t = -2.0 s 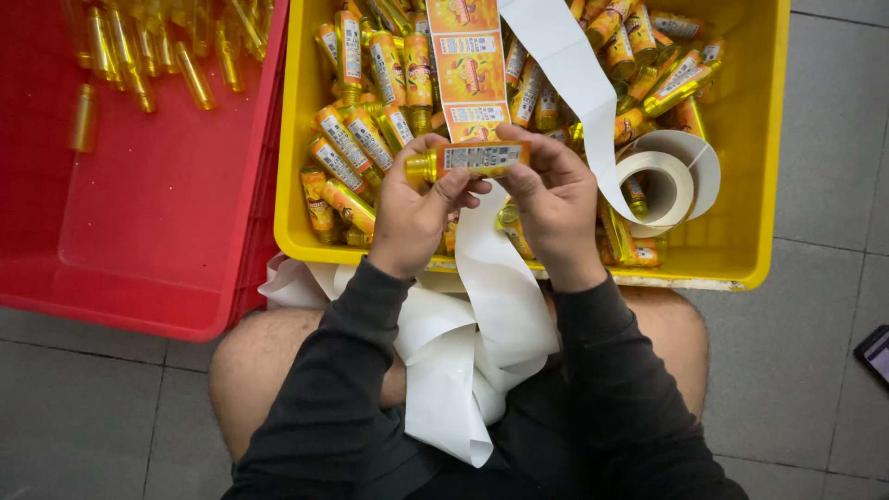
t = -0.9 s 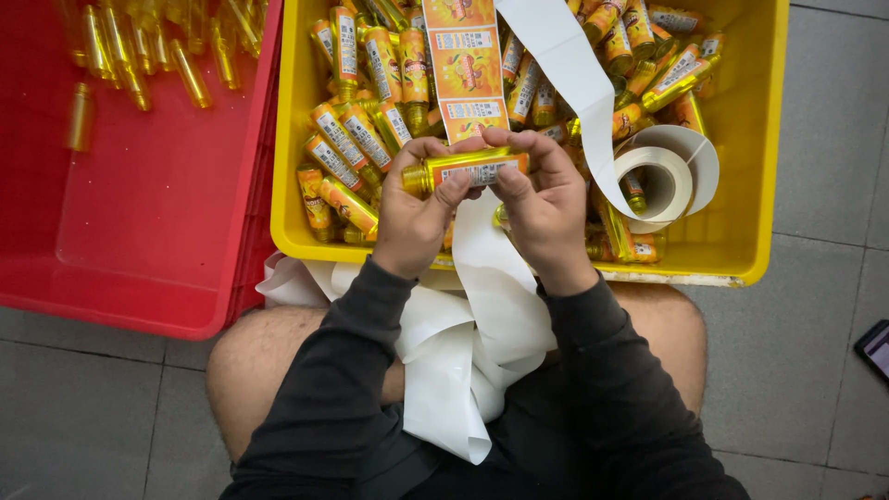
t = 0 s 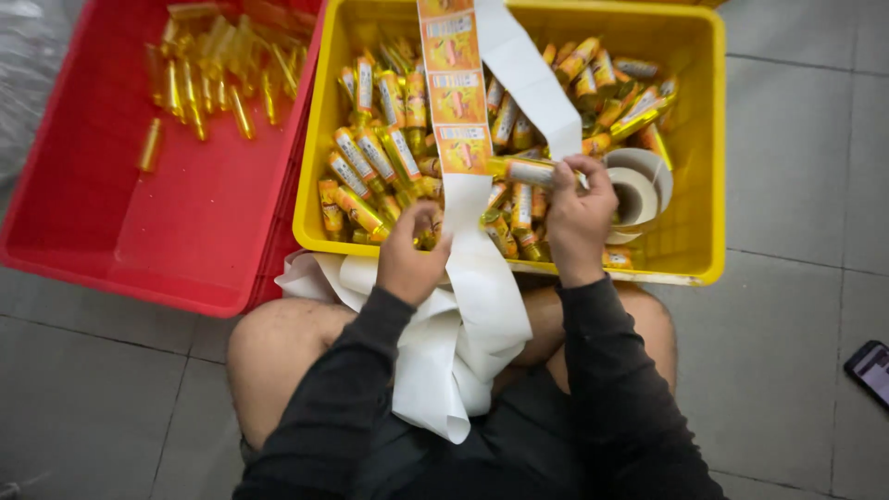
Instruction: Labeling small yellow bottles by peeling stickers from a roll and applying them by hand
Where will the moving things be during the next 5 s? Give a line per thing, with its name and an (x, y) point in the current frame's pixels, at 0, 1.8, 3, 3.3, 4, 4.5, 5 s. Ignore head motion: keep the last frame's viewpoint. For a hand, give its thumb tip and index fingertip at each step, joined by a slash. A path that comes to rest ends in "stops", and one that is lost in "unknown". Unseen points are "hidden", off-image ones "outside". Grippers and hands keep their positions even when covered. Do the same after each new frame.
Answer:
small yellow bottle with orange label: (535, 172) (514, 166) stops
orange sticker label: (463, 149) (463, 149) (463, 149) (463, 149) (463, 149) (424, 281) (459, 318)
orange sticker label: (457, 97) (457, 97) (457, 97) (457, 97) (457, 97) (427, 229) (462, 267)
roll of orange labels with long white backing strip: (467, 194) (467, 194) (467, 194) (467, 194) (461, 222) (421, 338) (457, 365)
left hand: (451, 240)/(435, 207) (229, 481)/(180, 402) (437, 264)/(438, 248) (438, 276)/(439, 250) (446, 287)/(417, 247) (423, 344)/(417, 317) (449, 337)/(447, 324)
right hand: (563, 168)/(565, 166) (540, 261)/(554, 271) (541, 248)/(558, 260) (539, 249)/(556, 261) (485, 276)/(498, 239) (459, 384)/(485, 350) (469, 308)/(491, 284)

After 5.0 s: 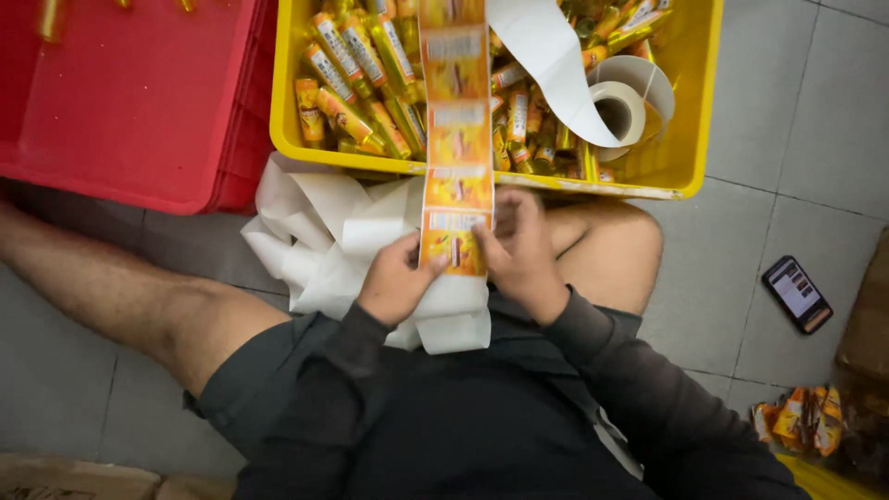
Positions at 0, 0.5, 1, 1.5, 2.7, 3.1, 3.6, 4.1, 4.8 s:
small yellow bottle: hidden hidden hidden hidden hidden hidden outside outside (379, 97)
orange sticker label: (456, 242) (454, 221) (450, 217) (511, 176) (249, 60) (267, 43) (299, 14) (302, 10) (505, 100)
orange sticker label: (458, 187) (450, 165) (452, 168) (471, 162) (440, 199) stops
roll of orange labels with long white backing strip: (456, 289) (455, 252) (455, 256) (463, 227) (425, 246) stops
red plastic bin: (118, 69) (118, 69) (118, 69) (118, 69) (73, 34) (82, 76) (119, 119) stops
left hand: (447, 260)/(441, 248) (449, 260)/(441, 220) (449, 256)/(431, 189) (437, 246)/(422, 177) (233, 140)/(213, 104) (241, 168)/(228, 137) outside outside (361, 115)/(366, 75)
right hand: (469, 231)/(493, 207) (454, 242)/(451, 230) (456, 229)/(452, 221) (537, 167)/(531, 171) (265, 53)/(269, 59) (285, 37)/(283, 48) (319, 5)/(316, 21) (320, 4)/(315, 2) (508, 91)/(515, 80)

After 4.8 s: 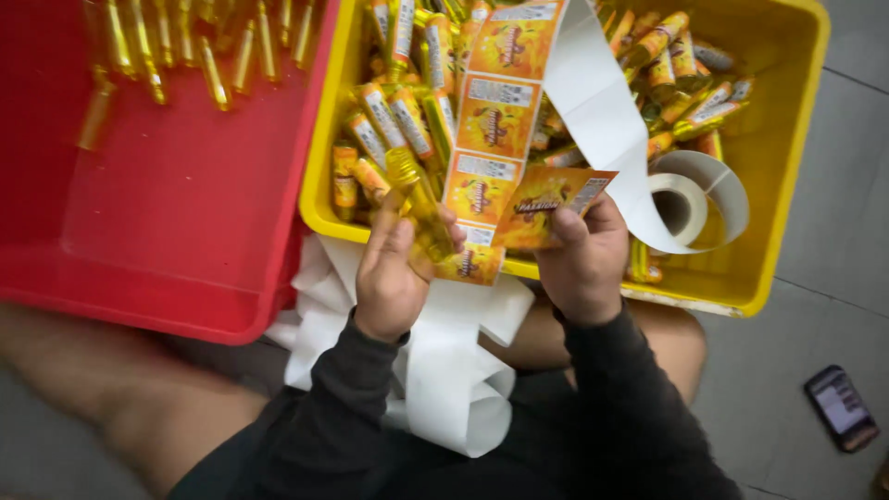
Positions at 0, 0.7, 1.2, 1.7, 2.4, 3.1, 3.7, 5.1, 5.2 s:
small yellow bottle: (421, 206) (519, 174) (522, 170) (528, 169) (529, 171) (529, 173) (521, 175) (521, 193) (519, 193)
orange sticker label: (553, 207) (573, 195) (569, 204) (565, 203) (564, 202) (559, 200) (554, 200) (554, 214) (552, 213)
left hand: (401, 225)/(410, 181) (517, 200)/(527, 159) (524, 193)/(523, 158) (523, 197)/(530, 162) (525, 200)/(535, 165) (520, 197)/(536, 168) (525, 194)/(525, 161) (530, 191)/(537, 172) (520, 187)/(538, 168)
right hand: (559, 210)/(567, 195) (587, 201)/(586, 199) (581, 204)/(579, 201) (576, 202)/(577, 202) (575, 202)/(576, 202) (571, 201)/(570, 195) (573, 199)/(568, 204) (570, 208)/(572, 216) (569, 210)/(569, 214)

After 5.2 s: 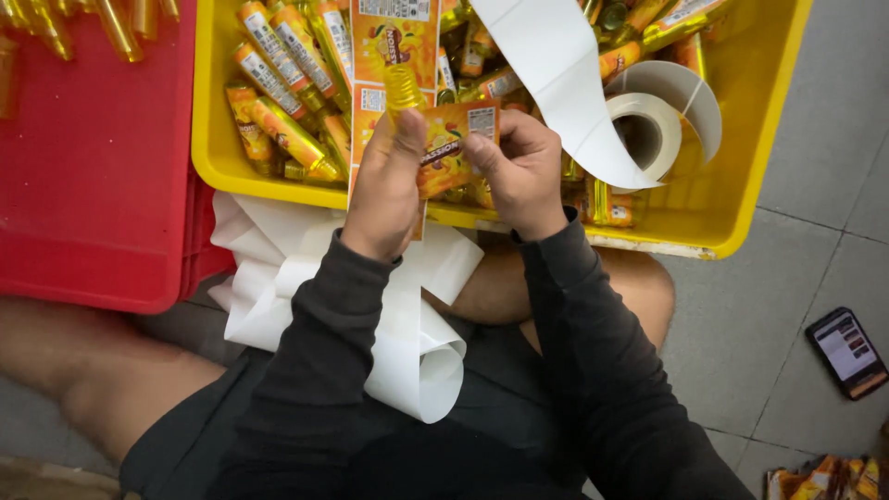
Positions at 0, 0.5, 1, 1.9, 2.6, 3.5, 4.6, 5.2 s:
small yellow bottle: (410, 125) (423, 143) (418, 133) (421, 132) (423, 119) (424, 116) (440, 116) (450, 117)
orange sticker label: (451, 146) (455, 153) (453, 151) (444, 143) (445, 134) (446, 111) (455, 113) (464, 116)
left hand: (403, 116)/(435, 93) (424, 134)/(431, 111) (411, 118)/(435, 121) (452, 167)/(432, 132) (447, 154)/(428, 83) (434, 135)/(421, 102) (424, 138)/(405, 94) (433, 138)/(410, 94)
right hand: (467, 139)/(473, 145) (471, 136)/(477, 144) (465, 143)/(474, 152) (467, 140)/(467, 152) (473, 136)/(463, 131) (474, 145)/(486, 110) (484, 140)/(497, 83) (494, 137)/(513, 88)

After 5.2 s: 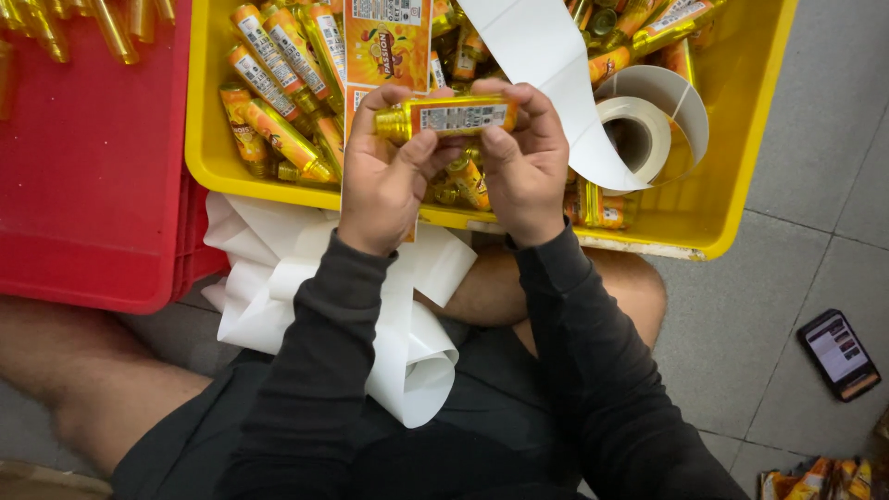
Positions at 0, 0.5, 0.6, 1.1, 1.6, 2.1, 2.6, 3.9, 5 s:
small yellow bottle: (446, 118) (449, 121) (451, 122) (470, 126) (472, 132) (472, 134) (403, 119) hidden hidden
orange sticker label: (460, 117) (463, 122) (465, 124) (482, 127) (486, 140) (481, 144) (413, 132) hidden hidden
orange sticker label: hidden hidden hidden (364, 205) (364, 205) (364, 205) hidden (364, 221) (560, 147)
roll of orange labels with long white backing strip: (400, 267) (400, 267) (400, 267) (400, 267) (400, 267) (400, 267) (400, 267) (377, 267) (381, 233)
left hand: (429, 139)/(406, 95) (435, 138)/(409, 106) (430, 138)/(412, 104) (476, 137)/(431, 110) (448, 143)/(427, 116) (453, 124)/(430, 117) (324, 89)/(342, 74) (356, 256)/(320, 225) (296, 319)/(281, 253)
right hand: (489, 138)/(508, 89) (490, 136)/(504, 81) (501, 133)/(508, 82) (490, 133)/(526, 93) (527, 139)/(535, 113) (508, 130)/(521, 108) (557, 118)/(526, 74) (373, 211)/(376, 194) (663, 167)/(640, 137)

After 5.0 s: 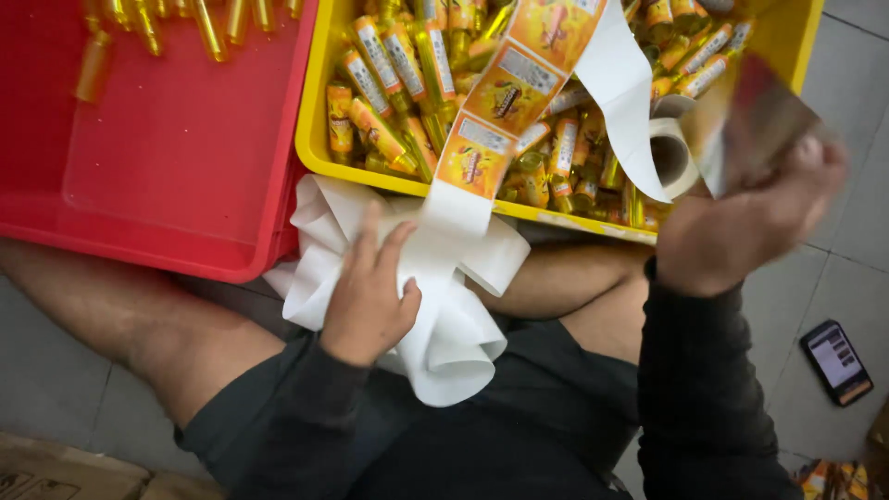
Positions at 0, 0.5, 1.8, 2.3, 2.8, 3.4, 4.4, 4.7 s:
small yellow bottle: hidden hidden (412, 93) (505, 126) (514, 112) stops
orange sticker label: (750, 125) (220, 147) (567, 125) (564, 133) (553, 135) stops
left hand: (409, 285)/(410, 222) (223, 183)/(196, 132) (436, 132)/(405, 88) (502, 134)/(506, 103) (505, 124)/(514, 90) (507, 122)/(522, 93) stops
right hand: (808, 151)/(787, 128) (251, 149)/(238, 21) (584, 119)/(590, 123) (575, 130)/(580, 129) (563, 133)/(570, 134) (560, 130)/(566, 124) stops

